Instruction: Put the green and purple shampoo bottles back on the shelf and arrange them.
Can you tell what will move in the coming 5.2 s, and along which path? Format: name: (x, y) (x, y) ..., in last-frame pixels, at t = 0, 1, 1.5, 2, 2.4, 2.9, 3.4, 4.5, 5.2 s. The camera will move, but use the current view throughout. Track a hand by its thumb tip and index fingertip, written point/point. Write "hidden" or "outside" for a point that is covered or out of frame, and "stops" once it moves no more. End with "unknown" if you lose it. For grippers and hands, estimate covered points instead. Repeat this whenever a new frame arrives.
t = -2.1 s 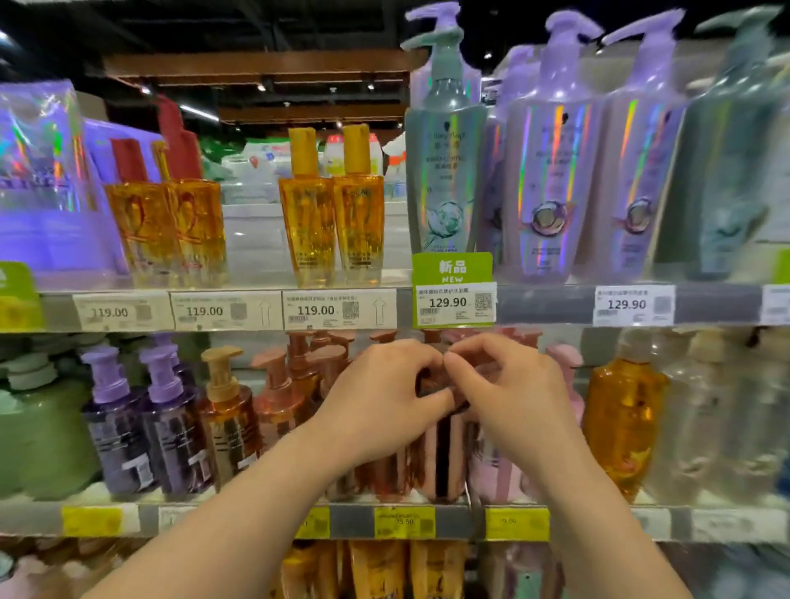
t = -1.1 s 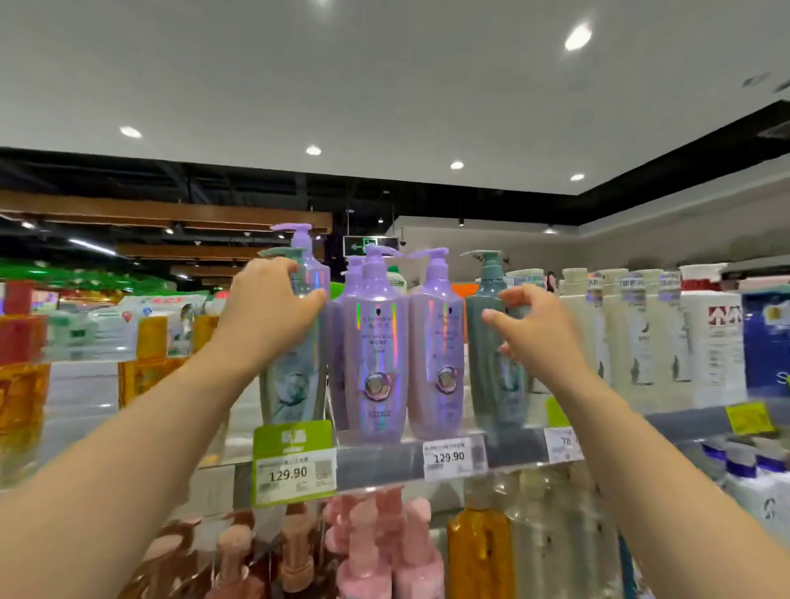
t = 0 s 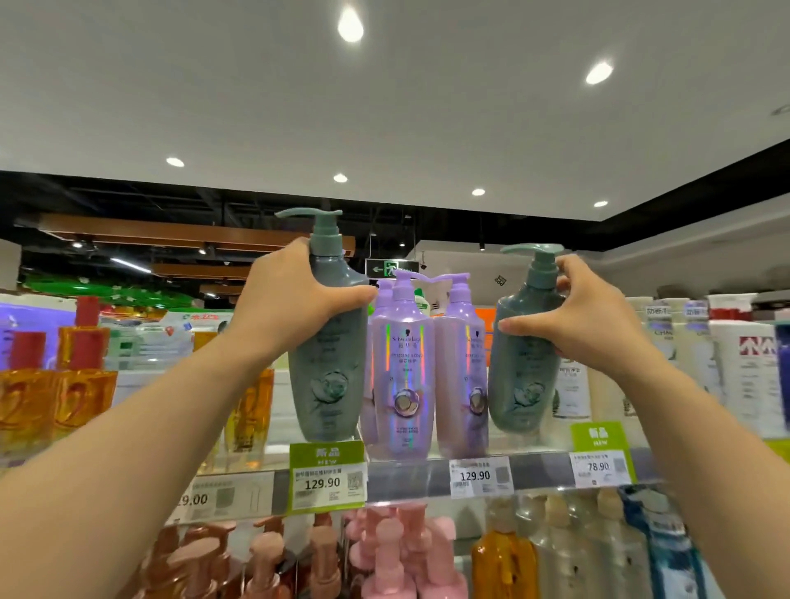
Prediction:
green pump shampoo bottle: (327, 340) (517, 336) (533, 366) (524, 376) stops
green pump shampoo bottle: (526, 352) (631, 383) (627, 371) (602, 373) (589, 365) (571, 365) (530, 377) (476, 357) (462, 375)
large lilac pump shampoo bottle: (462, 377) (462, 377) (462, 377) (462, 377) (462, 377) (462, 377) (464, 379) (349, 324) (340, 376)
left hand: (378, 287)/(336, 262) (572, 282)/(504, 272) (576, 312)/(518, 303) (533, 315)/(524, 319) (527, 313)/(519, 314) (518, 292)/(495, 286) (485, 343)/(461, 335) (380, 299)/(356, 268) (363, 334)/(340, 332)
right hand: (497, 321)/(533, 278) (601, 325)/(623, 277) (619, 321)/(627, 279) (602, 323)/(608, 286) (596, 313)/(606, 277) (580, 312)/(589, 278) (532, 316)/(541, 286) (464, 321)/(483, 280) (440, 334)/(468, 318)

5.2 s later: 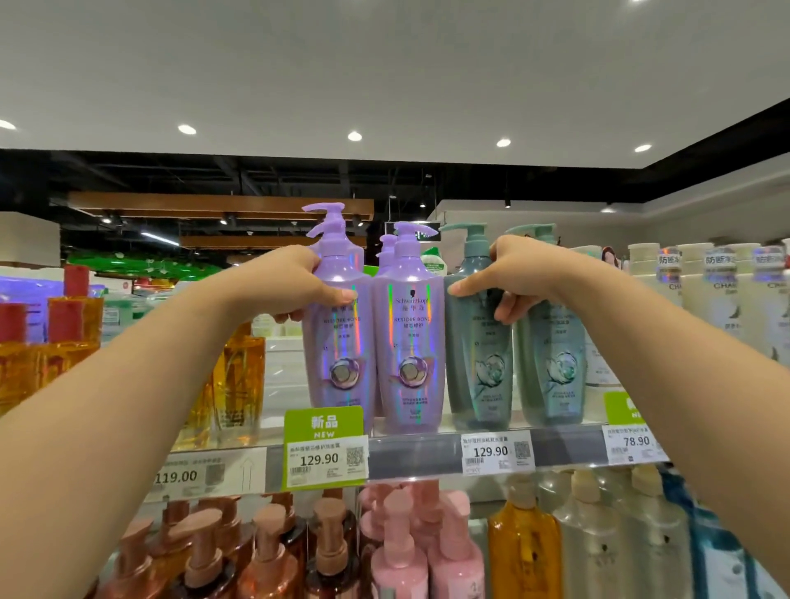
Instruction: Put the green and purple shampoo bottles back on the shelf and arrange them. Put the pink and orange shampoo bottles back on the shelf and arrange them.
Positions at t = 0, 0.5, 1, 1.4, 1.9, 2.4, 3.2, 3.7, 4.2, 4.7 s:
pink pump bottle with silver label: (399, 568) (399, 568) (399, 568) outside outside outside outside stops
pink pump bottle with silver label: (456, 568) (456, 568) (456, 568) (460, 598) outside outside outside stops
left hand: (361, 296)/(337, 295) (340, 297)/(294, 255) outside/(388, 584) (450, 576)/(397, 563) (418, 585)/(393, 593) (428, 573)/(386, 579) (428, 578)/(386, 574) (443, 572)/(385, 555) (434, 573)/(383, 550) (417, 578)/(383, 546)
right hand: (450, 294)/(484, 275) (486, 295)/(511, 256) (503, 586)/(503, 589) (448, 570)/(455, 518) (459, 551)/(469, 512) (459, 575)/(460, 525) (449, 579)/(474, 530) (452, 574)/(466, 511) (443, 578)/(474, 506) (438, 571)/(472, 512)

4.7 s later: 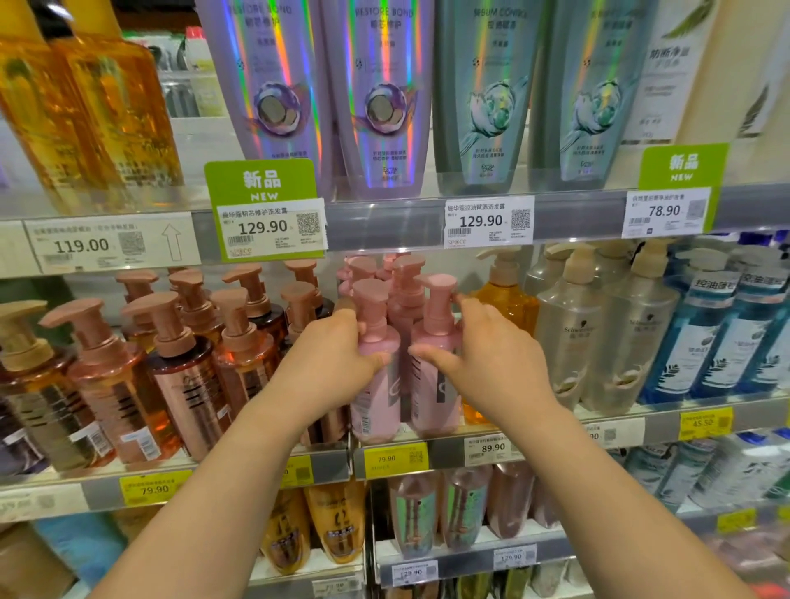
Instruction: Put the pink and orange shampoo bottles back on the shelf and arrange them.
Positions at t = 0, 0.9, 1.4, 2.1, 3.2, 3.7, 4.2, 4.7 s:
orange pump shampoo bottle: (501, 331) (501, 331) (501, 331) (496, 349) stops
dark brown pump bottle with copper label: (311, 364) (311, 364) (311, 364) (311, 364) (311, 364) (311, 364) (229, 378) (169, 384)
left hand: (392, 348)/(359, 324) (402, 338)/(360, 335) (398, 337)/(352, 340) (393, 338)/(351, 348) (388, 349)/(361, 362) (262, 357)/(228, 375) (264, 347)/(193, 320) (266, 357)/(219, 329)
right hand: (412, 342)/(453, 294) (423, 348)/(446, 305) (404, 347)/(447, 315) (466, 304)/(513, 282) (482, 358)/(481, 354) (350, 383)/(344, 363) (257, 349)/(320, 344) (254, 343)/(296, 349)

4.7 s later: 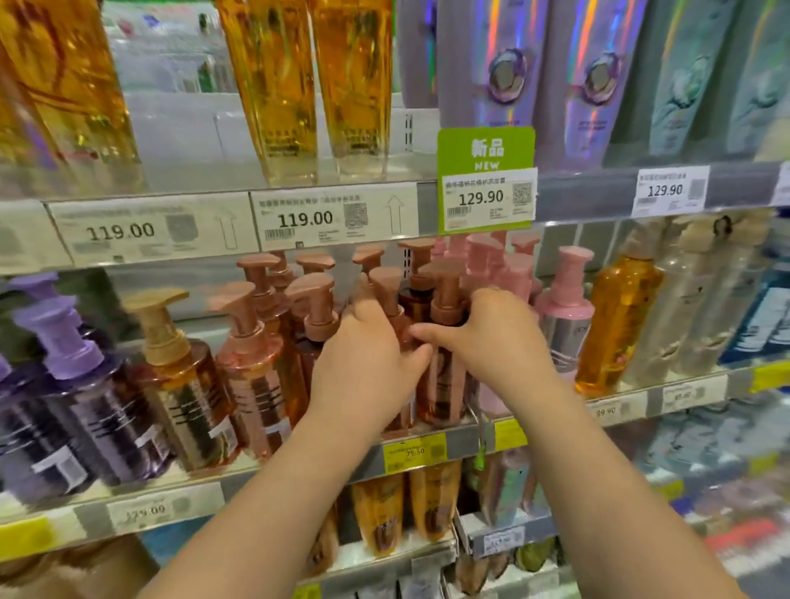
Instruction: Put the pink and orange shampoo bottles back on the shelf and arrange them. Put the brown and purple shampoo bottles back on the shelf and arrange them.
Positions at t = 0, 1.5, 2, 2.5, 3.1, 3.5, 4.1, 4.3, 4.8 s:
dark brown pump bottle with copper label: (443, 356) (456, 352) (456, 353) (456, 354) (459, 352) (458, 352) (456, 353) (444, 345) (444, 345)
dark brown pump bottle with copper label: (321, 343) (321, 343) (321, 343) (321, 343) (321, 343) (321, 343) (321, 343) (321, 343) (327, 375)
left hand: (430, 335)/(369, 310) (425, 335)/(373, 314) (426, 321)/(366, 327) (402, 331)/(365, 340) (418, 342)/(381, 327) (426, 334)/(379, 331) (396, 332)/(351, 321) (318, 334)/(291, 358) (253, 356)/(230, 371)
right hand: (412, 322)/(466, 325) (436, 336)/(448, 305) (426, 327)/(454, 314) (443, 314)/(451, 305) (445, 325)/(452, 296) (443, 325)/(451, 298) (439, 321)/(469, 300) (434, 291)/(436, 278) (310, 347)/(325, 291)

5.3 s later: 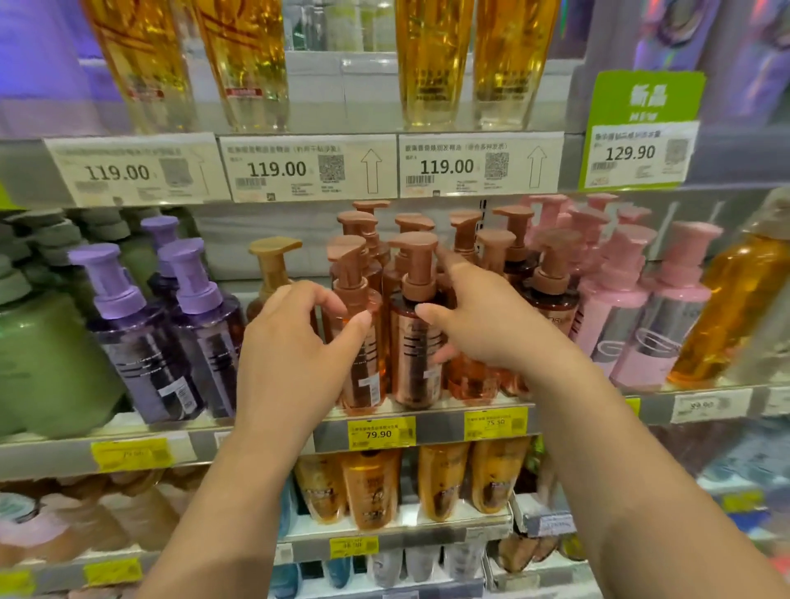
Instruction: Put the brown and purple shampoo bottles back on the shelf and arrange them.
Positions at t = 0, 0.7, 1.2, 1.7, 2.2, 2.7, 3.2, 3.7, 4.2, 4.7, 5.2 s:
left hand: (366, 313)/(343, 314) (371, 316)/(345, 320) (363, 334)/(344, 344) (362, 326)/(346, 336) (365, 326)/(349, 336) (358, 311)/(344, 326) (307, 308)/(295, 311) (280, 311)/(266, 314) (282, 313)/(270, 312) (298, 290)/(284, 289) (275, 289)/(260, 297)
right hand: (418, 302)/(420, 261) (382, 310)/(423, 283) (388, 307)/(424, 284) (399, 298)/(435, 285) (390, 299)/(443, 290) (424, 281)/(463, 301) (342, 320)/(356, 260) (330, 304)/(339, 283) (325, 289)/(361, 275) (311, 292)/(364, 281) (313, 291)/(371, 303)

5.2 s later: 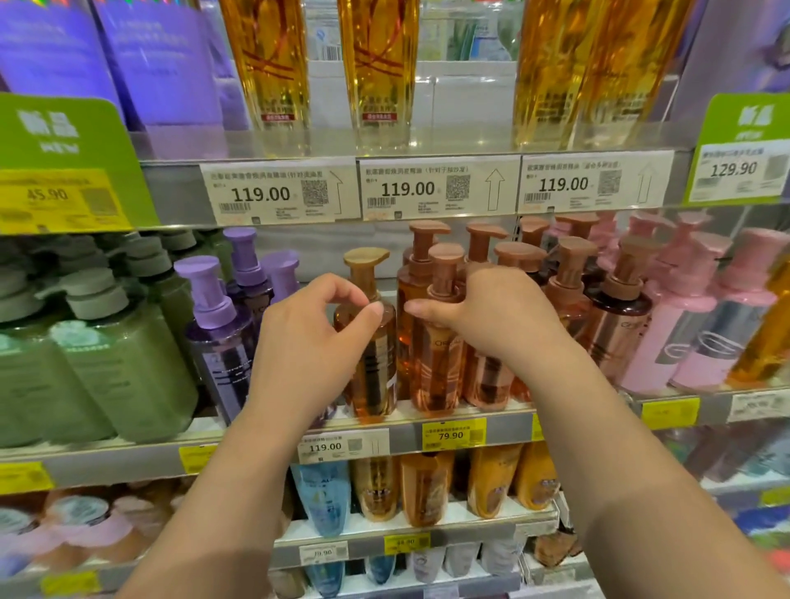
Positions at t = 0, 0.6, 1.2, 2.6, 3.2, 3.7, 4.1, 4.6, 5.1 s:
dark purple pump bottle: (289, 324) (289, 324) (289, 324) (289, 324) (289, 324) (297, 352) (302, 355) (303, 353) (294, 355)
left hand: (382, 301)/(367, 308) (333, 306)/(316, 282) (317, 321)/(304, 290) (325, 286)/(324, 283) (305, 285)/(308, 286) (335, 319)/(276, 305) (325, 327)/(280, 283) (325, 339)/(283, 290) (314, 340)/(274, 293)
right hand: (405, 301)/(455, 311) (362, 319)/(378, 264) (365, 316)/(375, 295) (368, 320)/(386, 255) (350, 330)/(370, 278) (352, 330)/(371, 276) (351, 330)/(375, 273) (359, 341)/(375, 271) (355, 356)/(379, 260)

